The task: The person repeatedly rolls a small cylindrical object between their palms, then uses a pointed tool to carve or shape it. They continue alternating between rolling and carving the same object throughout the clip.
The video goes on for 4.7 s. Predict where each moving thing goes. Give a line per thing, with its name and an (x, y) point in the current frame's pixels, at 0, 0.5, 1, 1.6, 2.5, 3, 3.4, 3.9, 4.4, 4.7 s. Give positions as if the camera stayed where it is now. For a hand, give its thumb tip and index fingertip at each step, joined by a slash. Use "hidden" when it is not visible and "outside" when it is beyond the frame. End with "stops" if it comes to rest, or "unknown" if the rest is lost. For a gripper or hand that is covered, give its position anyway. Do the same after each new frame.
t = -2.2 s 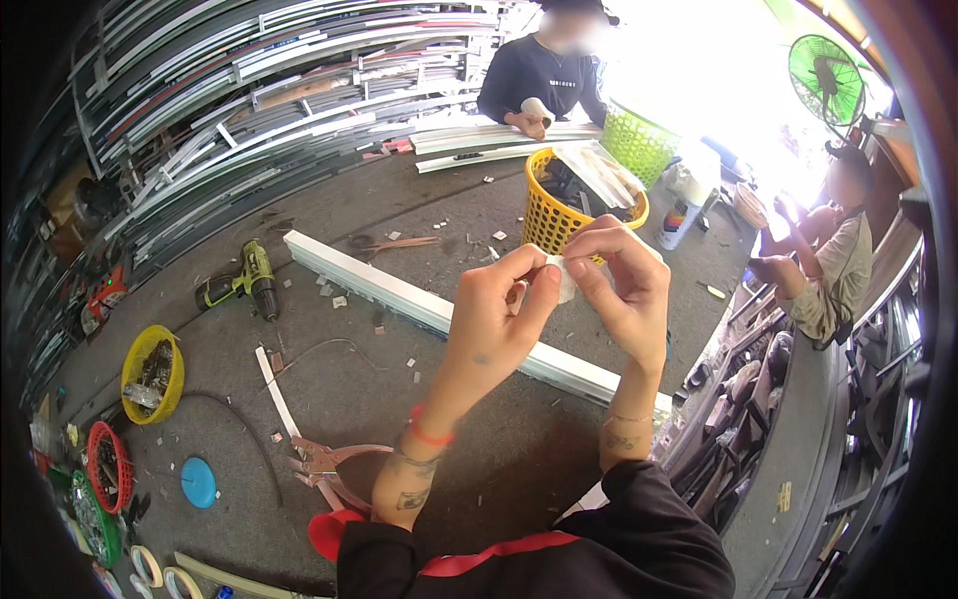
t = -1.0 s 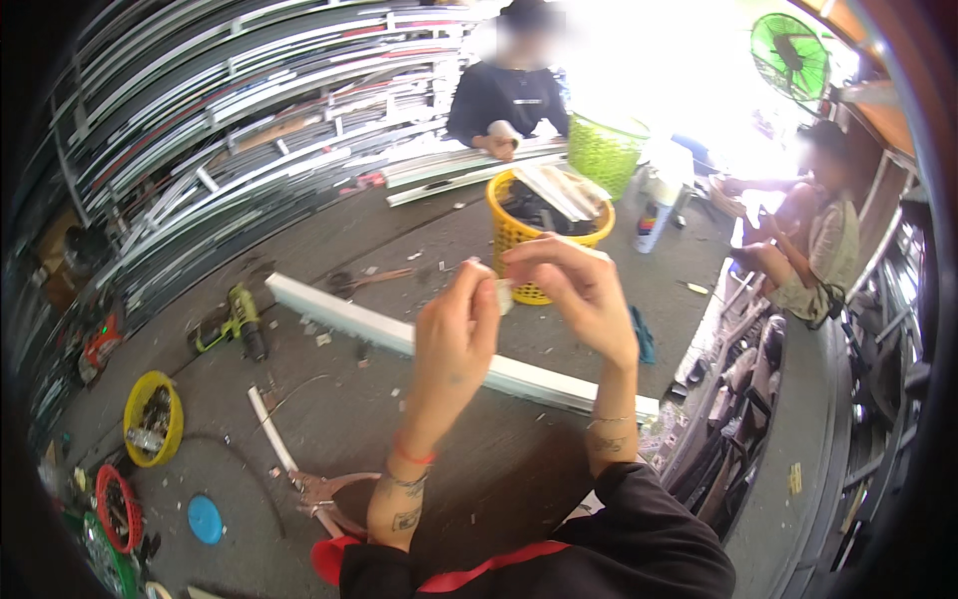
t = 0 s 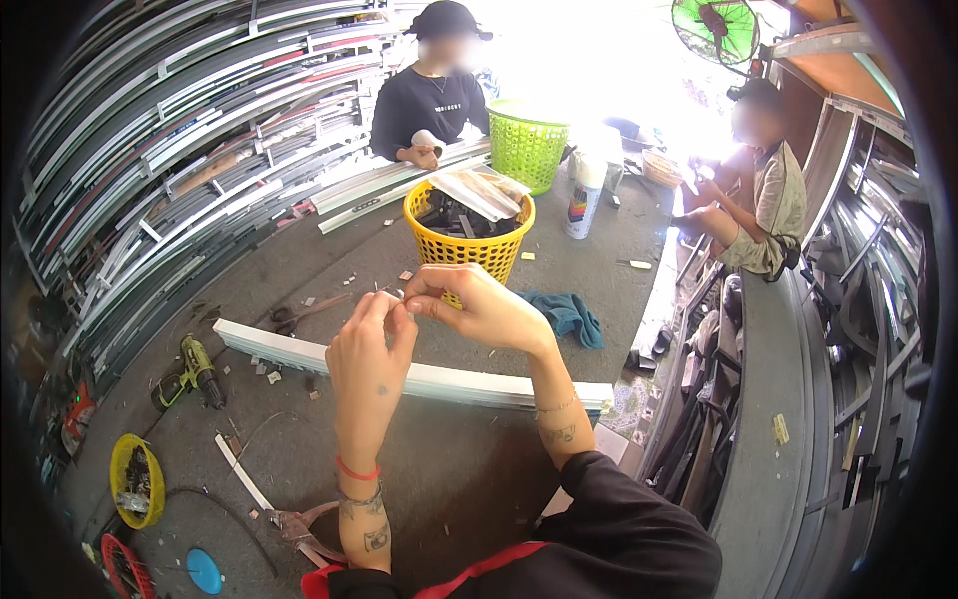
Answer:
small cream tape cylinder: (401, 298) (399, 298) (380, 299) (383, 311) (388, 301) (382, 307) (380, 301) hidden hidden hidden
left hand: (401, 310)/(393, 319) (392, 302)/(392, 307) (384, 305)/(380, 315) (366, 291)/(378, 317) (380, 290)/(382, 297) (373, 288)/(384, 308) (373, 288)/(374, 304) (355, 289)/(372, 311) (365, 287)/(365, 309) (361, 285)/(363, 308)
right hand: (411, 309)/(415, 302) (405, 305)/(411, 295) (396, 312)/(397, 300) (394, 307)/(393, 299) (401, 295)/(397, 288) (392, 302)/(390, 294) (388, 298)/(384, 284) (379, 304)/(378, 293) stops

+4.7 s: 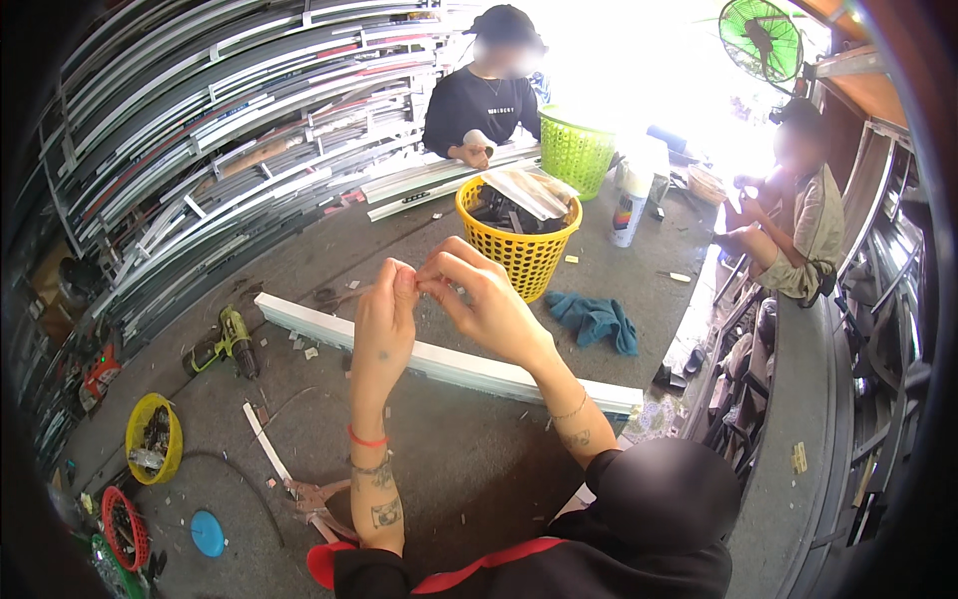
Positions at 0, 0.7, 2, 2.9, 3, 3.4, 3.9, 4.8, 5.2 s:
left hand: (412, 266)/(411, 289) (328, 254)/(347, 244) (399, 283)/(424, 219) (335, 292)/(386, 217) (358, 289)/(418, 218) (516, 350)/(538, 254) (501, 361)/(518, 246) (216, 333)/(228, 290) (317, 276)/(327, 249)
right hand: (428, 291)/(428, 278) (627, 391)/(631, 392) (479, 259)/(449, 214) (420, 314)/(427, 244) (460, 274)/(459, 217) (629, 190)/(623, 164) (626, 218)/(575, 143) (349, 405)/(321, 324) (354, 310)/(375, 223)

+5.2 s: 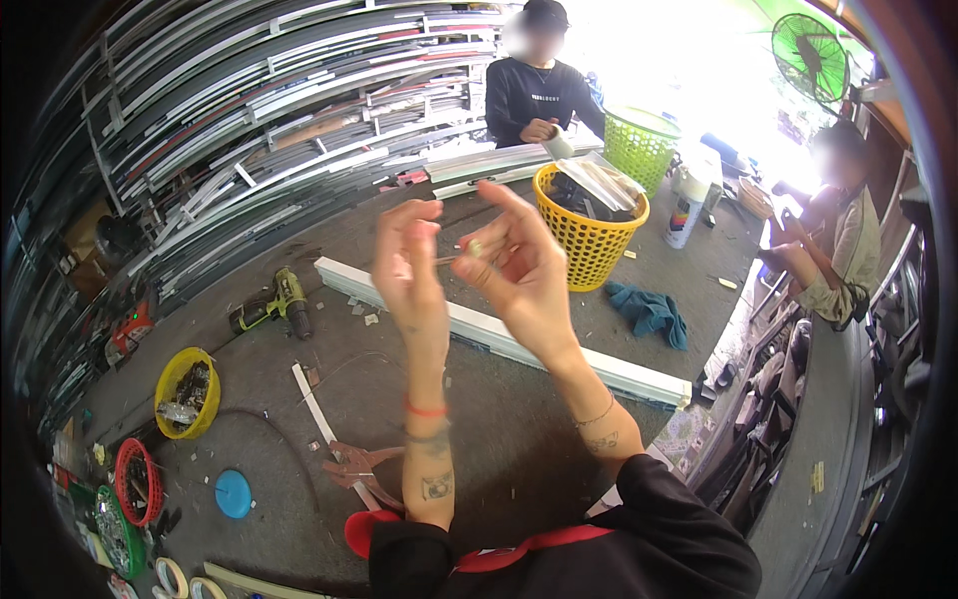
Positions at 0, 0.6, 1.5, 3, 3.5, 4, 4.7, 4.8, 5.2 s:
small cream tape cylinder: (476, 250) (495, 239) (473, 232) hidden (377, 310) (419, 278) (480, 235) (488, 229) (512, 220)
left hand: (419, 229)/(429, 205) (496, 257)/(498, 220) (486, 252)/(470, 203) (517, 243)/(514, 194) (258, 382)/(267, 176) (627, 381)/(612, 262) (407, 236)/(463, 108) (451, 215)/(440, 115) (516, 203)/(506, 173)
right hand: (453, 266)/(482, 186) (480, 254)/(484, 188) (478, 220)/(455, 244) (556, 183)/(521, 153) (374, 351)/(347, 264) (689, 249)/(639, 156) (489, 248)/(474, 167) (472, 252)/(461, 189) (533, 186)/(536, 161)

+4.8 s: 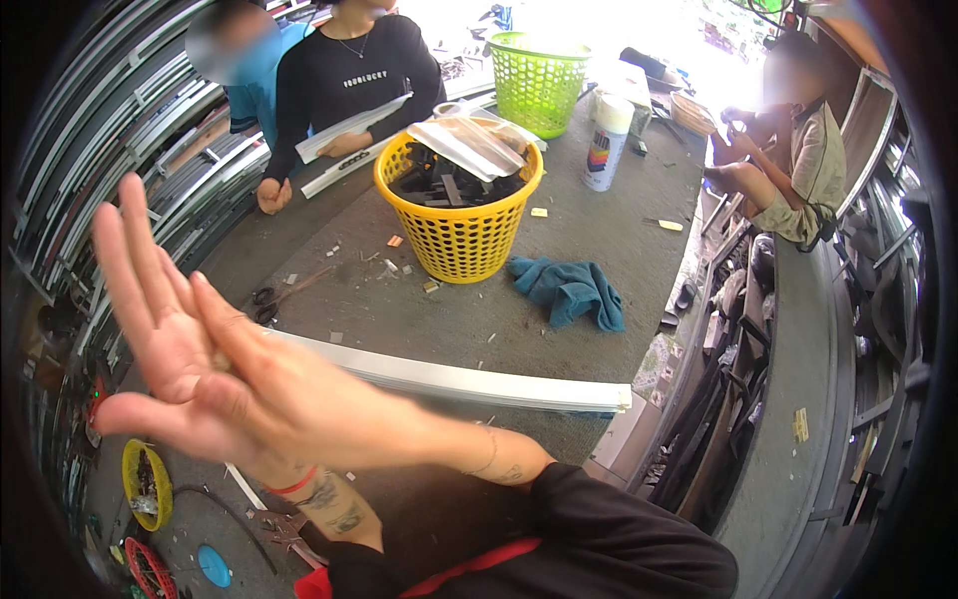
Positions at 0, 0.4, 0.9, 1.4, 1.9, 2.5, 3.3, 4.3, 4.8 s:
small cream tape cylinder: (222, 361) (269, 310) (323, 260) (294, 267) (289, 277) (342, 287) hidden hidden hidden
left hand: (111, 472)/(121, 225) (277, 271)/(262, 223) (339, 272)/(321, 240) (311, 273)/(277, 246) (305, 275)/(279, 258) (319, 282)/(343, 282) (365, 300)/(391, 201) (182, 354)/(237, 231) (199, 352)/(259, 216)
right hand: (217, 396)/(207, 281) (314, 219)/(332, 164) (334, 197)/(299, 193) (327, 211)/(314, 170) (337, 213)/(318, 182) (478, 144)/(357, 127) (471, 207)/(408, 107) (179, 397)/(175, 243) (189, 366)/(227, 193)

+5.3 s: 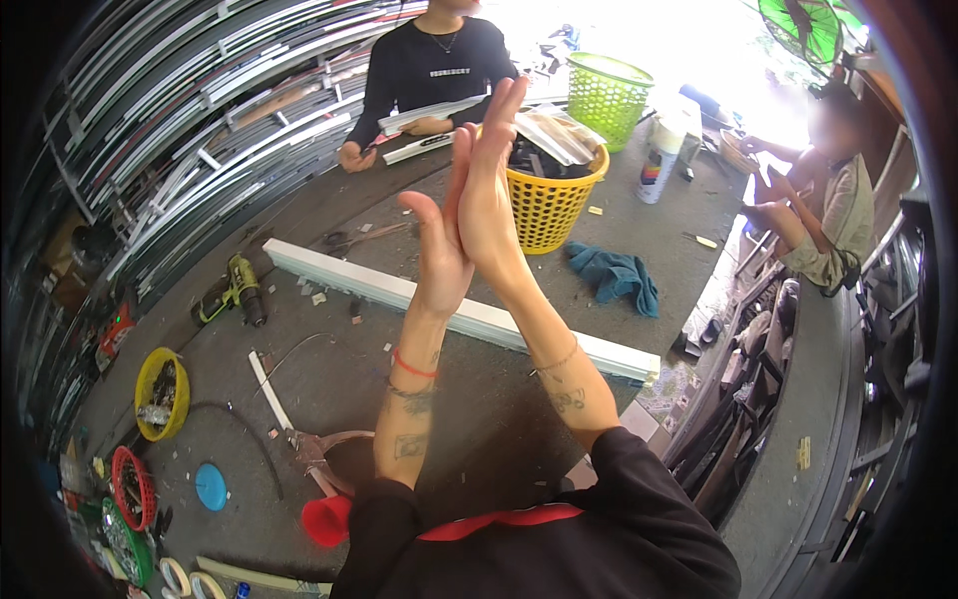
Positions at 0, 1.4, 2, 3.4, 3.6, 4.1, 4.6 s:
small cream tape cylinder: hidden hidden hidden (464, 176) (462, 175) (442, 195) (421, 195)
right hand: (471, 174)/(505, 105) (412, 215)/(425, 135) (449, 168)/(460, 112) (543, 133)/(512, 122) (524, 134)/(492, 129) (476, 152)/(454, 145) (438, 194)/(425, 181)

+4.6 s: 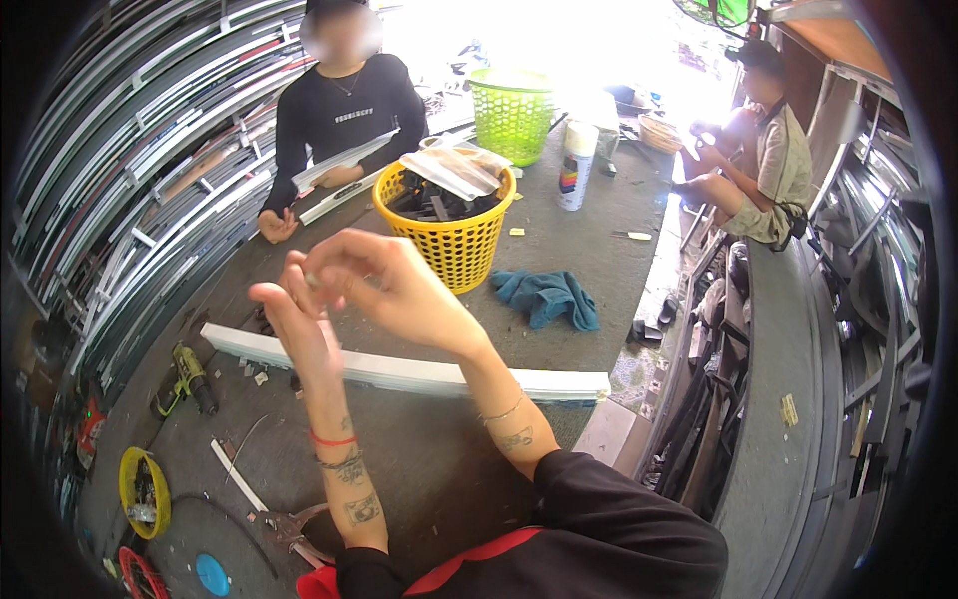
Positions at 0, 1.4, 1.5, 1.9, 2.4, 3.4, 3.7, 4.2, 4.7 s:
small cream tape cylinder: (313, 280) (344, 268) (341, 263) hidden hidden hidden hidden hidden hidden
left hand: (252, 286)/(306, 272) (312, 268)/(336, 242) (307, 265)/(332, 234) (206, 332)/(242, 247) (337, 385)/(366, 261) (267, 399)/(316, 219) (206, 384)/(240, 240) (268, 362)/(305, 226) (258, 349)/(293, 230)
right hand: (328, 277)/(315, 263) (388, 187)/(363, 185) (384, 192)/(363, 181) (242, 387)/(246, 283) (376, 194)/(353, 78) (328, 311)/(329, 136) (272, 496)/(212, 340) (307, 347)/(331, 228) (294, 338)/(304, 225)

